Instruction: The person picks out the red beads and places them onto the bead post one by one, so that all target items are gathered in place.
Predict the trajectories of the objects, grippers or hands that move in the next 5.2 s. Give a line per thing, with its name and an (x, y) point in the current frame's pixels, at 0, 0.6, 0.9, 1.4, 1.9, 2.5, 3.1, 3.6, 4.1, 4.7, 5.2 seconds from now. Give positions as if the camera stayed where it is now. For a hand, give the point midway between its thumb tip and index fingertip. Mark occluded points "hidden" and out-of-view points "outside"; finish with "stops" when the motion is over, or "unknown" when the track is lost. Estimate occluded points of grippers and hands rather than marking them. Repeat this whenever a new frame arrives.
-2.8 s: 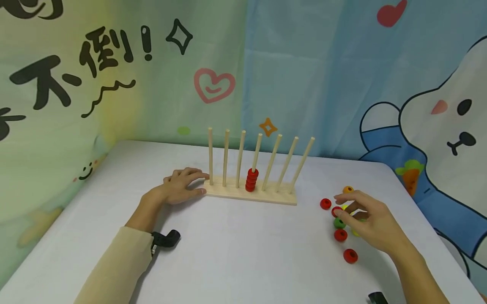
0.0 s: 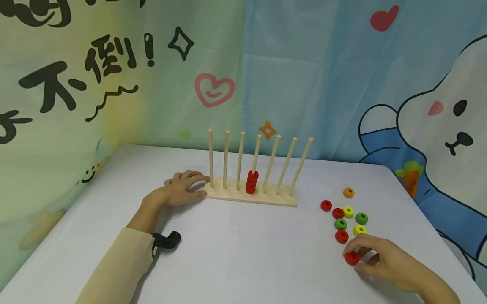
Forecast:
red bead: (352, 258) (348, 245) (345, 236) (333, 229) (327, 221) (316, 203) (306, 199) (298, 189) (291, 186) (281, 175) (270, 165)
right hand: (352, 257) (344, 245) (341, 236) (333, 230) (328, 223) (318, 206) (307, 202) (300, 193) (293, 189) (282, 178) (272, 169)

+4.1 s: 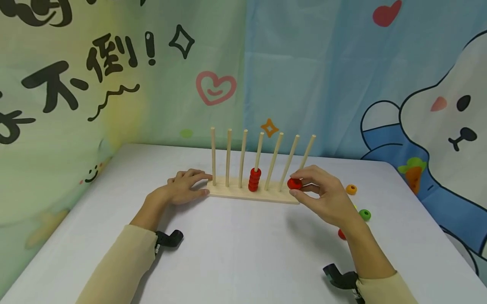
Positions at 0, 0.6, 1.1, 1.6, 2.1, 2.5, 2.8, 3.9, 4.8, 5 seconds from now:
red bead: (294, 183) (284, 173) (274, 163) (268, 157) (265, 145) (264, 140) (264, 135) (256, 166) stops
right hand: (296, 186) (286, 176) (275, 167) (269, 159) (266, 147) (264, 141) (263, 137) (263, 133) (260, 152) (261, 155)

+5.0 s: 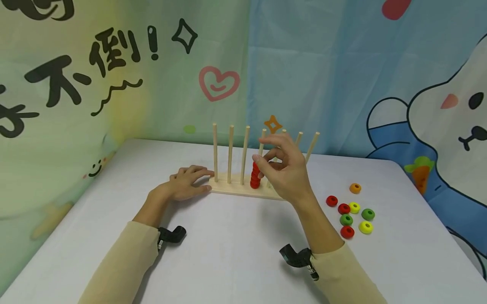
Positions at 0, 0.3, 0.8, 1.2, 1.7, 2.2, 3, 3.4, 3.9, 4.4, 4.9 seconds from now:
right hand: (262, 152) (263, 159) (268, 169) (274, 176) (283, 183) (295, 186) (321, 199) (329, 207) (340, 216) (344, 223) (344, 230)

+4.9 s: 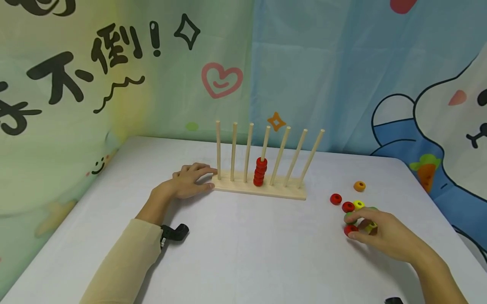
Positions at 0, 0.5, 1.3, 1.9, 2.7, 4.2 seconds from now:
red bead: (351, 231) (346, 233) (346, 228) (338, 221) (329, 211) (309, 199)
right hand: (348, 229) (346, 234) (340, 227) (336, 222) (326, 212) (308, 202)

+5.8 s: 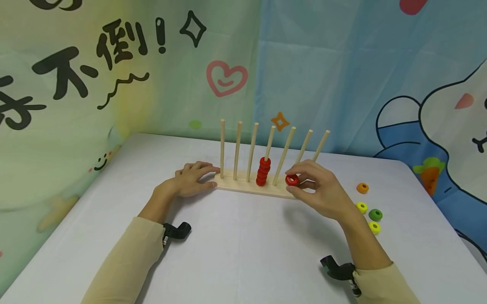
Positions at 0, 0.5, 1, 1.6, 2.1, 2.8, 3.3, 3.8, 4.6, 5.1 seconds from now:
red bead: (292, 180) (288, 173) (283, 166) (279, 154) (277, 144) (275, 130) (273, 127) (266, 156) stops
right hand: (292, 182) (288, 176) (284, 170) (280, 157) (278, 146) (276, 130) (274, 128) (276, 130) (285, 146) (294, 155)

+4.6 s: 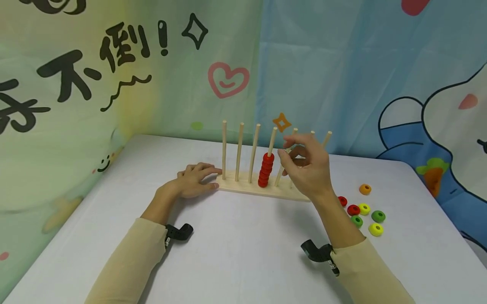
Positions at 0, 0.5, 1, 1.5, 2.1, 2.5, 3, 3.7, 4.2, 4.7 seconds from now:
right hand: (287, 147) (296, 156) (308, 163) (316, 172) (322, 181) (325, 183) (329, 189) (336, 197) (338, 199) (338, 201)

